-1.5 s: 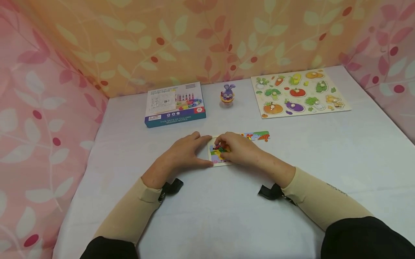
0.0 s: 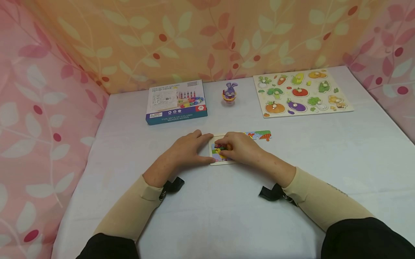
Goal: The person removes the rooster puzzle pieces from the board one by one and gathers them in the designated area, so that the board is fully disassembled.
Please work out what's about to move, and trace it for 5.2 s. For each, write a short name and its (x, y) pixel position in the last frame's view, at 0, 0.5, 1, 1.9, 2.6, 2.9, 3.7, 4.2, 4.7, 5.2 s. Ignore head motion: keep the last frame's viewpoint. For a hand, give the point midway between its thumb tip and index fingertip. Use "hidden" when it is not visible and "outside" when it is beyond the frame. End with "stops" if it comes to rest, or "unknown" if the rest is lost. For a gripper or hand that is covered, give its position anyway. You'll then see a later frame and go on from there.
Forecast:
rooster head and neck puzzle piece: (217, 149) (218, 144) (231, 132) (251, 131) (250, 136) (250, 139) (250, 142) stops
right hand: (216, 149) (218, 143) (230, 133) (254, 128) (254, 138) (254, 141) (252, 145) (253, 146) (253, 145) (257, 131)

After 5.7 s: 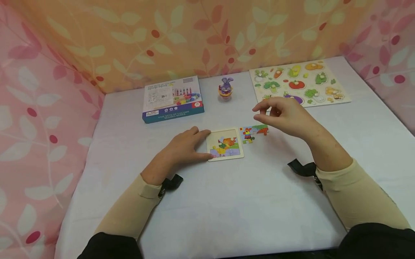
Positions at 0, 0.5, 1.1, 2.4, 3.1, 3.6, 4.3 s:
green rooster body puzzle piece: (224, 145) (224, 145) (224, 145) (223, 143) (222, 139) (233, 130) (255, 123)
right hand: (254, 116) (237, 116) (218, 140) (223, 142) (223, 139) (235, 129) (257, 123)

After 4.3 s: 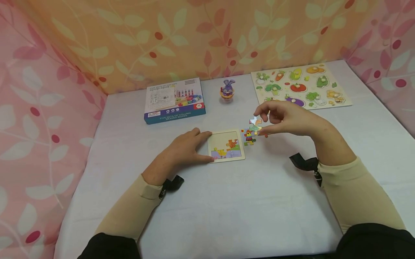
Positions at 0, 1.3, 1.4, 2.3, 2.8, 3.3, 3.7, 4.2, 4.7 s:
green rooster body puzzle piece: (256, 124) (258, 137) stops
right hand: (258, 125) (260, 138) (260, 138) (259, 139) (263, 122) (249, 122) (233, 135) (234, 146) (237, 145)

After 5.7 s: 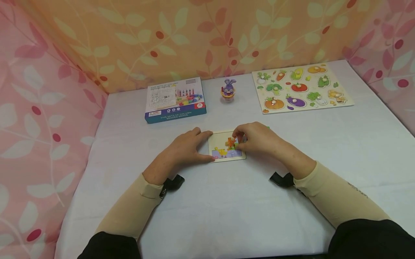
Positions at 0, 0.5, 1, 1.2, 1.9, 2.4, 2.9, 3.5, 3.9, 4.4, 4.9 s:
orange rooster tail puzzle piece: (233, 142) (236, 133) (251, 122) (258, 121) (263, 125) (269, 131) (267, 137) stops
right hand: (235, 143) (240, 135) (257, 125) (263, 123) (269, 125) (272, 131) (271, 138) (271, 141) (272, 140) (269, 127) (256, 122)

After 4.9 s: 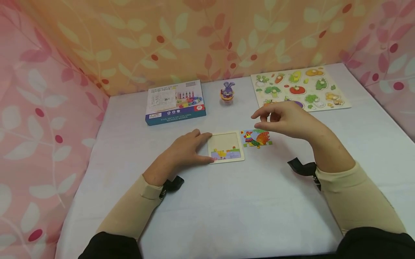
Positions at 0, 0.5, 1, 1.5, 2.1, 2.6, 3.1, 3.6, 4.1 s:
purple and pink corner puzzle piece: (216, 156) (216, 156) (216, 156) (215, 155) (216, 155) (214, 150) (219, 146) (247, 143) (251, 150)
right hand: (254, 124) (226, 135) (214, 152) (216, 155) (216, 155) (214, 150) (221, 146) (249, 144) (254, 150)

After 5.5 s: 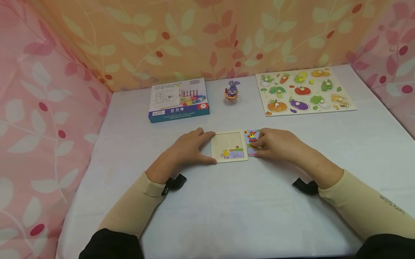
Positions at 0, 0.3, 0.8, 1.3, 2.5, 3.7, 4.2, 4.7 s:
yellow and purple puzzle piece: (229, 154) (229, 154) (229, 154) (229, 154) (228, 154) (225, 151) (237, 142) (263, 140)
right hand: (253, 152) (253, 152) (252, 148) (247, 127) (231, 155) (225, 149) (241, 139) (267, 139)

